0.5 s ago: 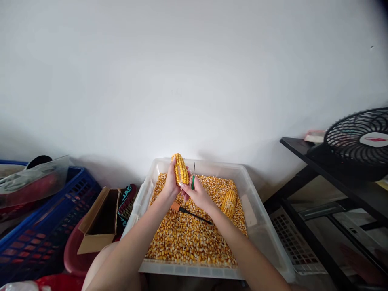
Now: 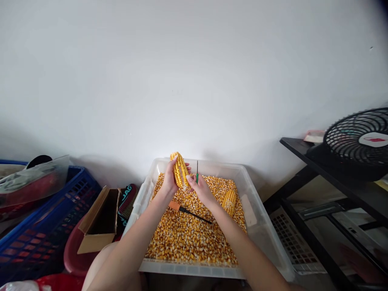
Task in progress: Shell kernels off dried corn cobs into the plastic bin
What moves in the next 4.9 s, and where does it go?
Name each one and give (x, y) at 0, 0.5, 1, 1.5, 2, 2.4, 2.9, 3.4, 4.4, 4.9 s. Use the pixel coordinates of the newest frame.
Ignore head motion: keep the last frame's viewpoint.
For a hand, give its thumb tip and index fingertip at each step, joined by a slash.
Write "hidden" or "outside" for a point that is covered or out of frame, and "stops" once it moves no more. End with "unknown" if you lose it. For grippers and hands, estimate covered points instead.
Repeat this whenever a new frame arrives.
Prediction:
small green-handled screwdriver: (197, 175) (194, 176) (192, 177) (188, 179) (190, 181) (198, 181) (194, 179) (196, 176) (193, 180) (193, 183)
left hand: (177, 159)/(184, 161) (178, 157)/(182, 162) (181, 160)/(182, 162) (182, 162)/(181, 167) (186, 166)/(184, 170) (190, 172)/(189, 174) (180, 160)/(185, 166) (182, 160)/(184, 168) (185, 165)/(186, 170) unknown
right hand: (187, 178)/(189, 181) (193, 178)/(190, 178) (192, 178)/(189, 183) (190, 181)/(190, 187) (191, 182)/(192, 188) (196, 183)/(197, 189) (192, 181)/(192, 187) (195, 178)/(193, 180) (192, 180)/(192, 187) (191, 184)/(195, 193)

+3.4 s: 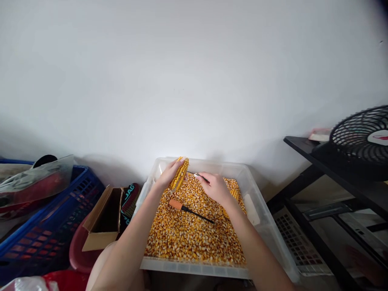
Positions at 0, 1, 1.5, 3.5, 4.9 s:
small green-handled screwdriver: (198, 175) (195, 179) (196, 182) (204, 178) (201, 183)
right hand: (198, 177)/(195, 179) (194, 179)/(195, 187) (194, 183)/(197, 192) (200, 180)/(197, 181) (199, 184)/(205, 193)

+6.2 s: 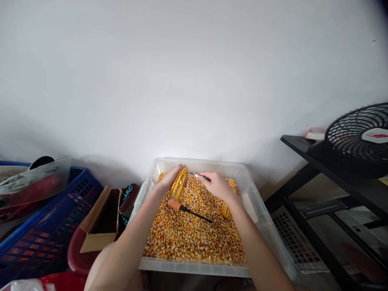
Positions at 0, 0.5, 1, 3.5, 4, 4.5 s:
small green-handled screwdriver: (201, 175) (195, 179) (199, 188) (205, 179) (205, 185) (203, 187)
left hand: (185, 165)/(188, 179) (189, 170)/(189, 177) (196, 181)/(191, 188) (188, 172)/(190, 180) (198, 185)/(190, 190) (179, 160)/(186, 170)
right hand: (198, 177)/(195, 179) (195, 180)/(197, 188) (197, 189)/(202, 196) (201, 180)/(198, 183) (199, 188)/(206, 196) (199, 189)/(204, 196)

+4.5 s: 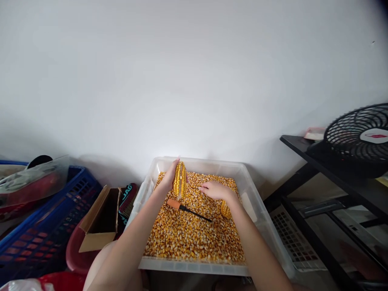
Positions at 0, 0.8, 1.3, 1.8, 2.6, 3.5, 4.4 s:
dried yellow corn cob: (179, 179) (187, 182) (184, 179) (187, 178) (185, 176) (185, 178) (180, 181)
left hand: (179, 159)/(186, 169) (186, 164)/(187, 170) (179, 161)/(184, 167) (183, 164)/(186, 170) (179, 165)/(182, 171) (177, 163)/(182, 170) (172, 167)/(175, 174)
right hand: (199, 188)/(204, 195) (190, 180)/(184, 170) (187, 179)/(183, 170) (187, 176)/(185, 168) (186, 177)/(183, 170) (186, 182)/(186, 171) (181, 184)/(181, 174)

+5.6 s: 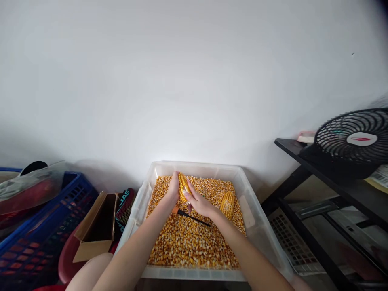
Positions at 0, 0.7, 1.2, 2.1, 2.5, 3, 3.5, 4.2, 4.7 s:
dried yellow corn cob: (184, 187) (186, 188) (189, 191) (189, 193) (192, 193) (194, 193) (195, 194) (190, 190) (186, 185)
left hand: (180, 171)/(183, 178) (181, 169)/(184, 174) (185, 174)/(188, 177) (185, 174)/(188, 178) (190, 175)/(193, 181) (193, 176)/(194, 183) (195, 177)/(197, 184) (188, 172)/(190, 178) (188, 172)/(188, 177)
right hand: (185, 193)/(186, 181) (190, 183)/(187, 176) (191, 184)/(188, 177) (191, 187)/(187, 179) (195, 183)/(190, 183) (198, 180)/(193, 181) (198, 180)/(192, 178) (193, 181)/(188, 175) (193, 186)/(188, 175)

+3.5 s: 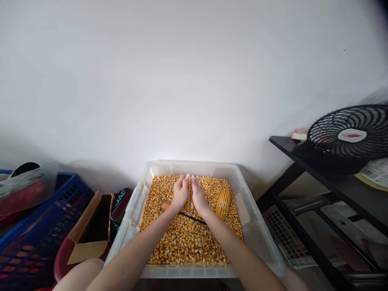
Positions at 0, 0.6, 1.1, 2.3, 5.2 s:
dried yellow corn cob: (190, 193) (185, 189) (181, 184) (175, 182) (189, 186)
left hand: (189, 176)/(192, 183) (182, 171)/(185, 177) (182, 171)/(183, 176) (166, 165)/(172, 169) (187, 165)/(190, 171)
right hand: (192, 179)/(187, 176) (188, 180)/(183, 174) (188, 185)/(183, 174) (182, 194)/(178, 182) (195, 174)/(186, 176)

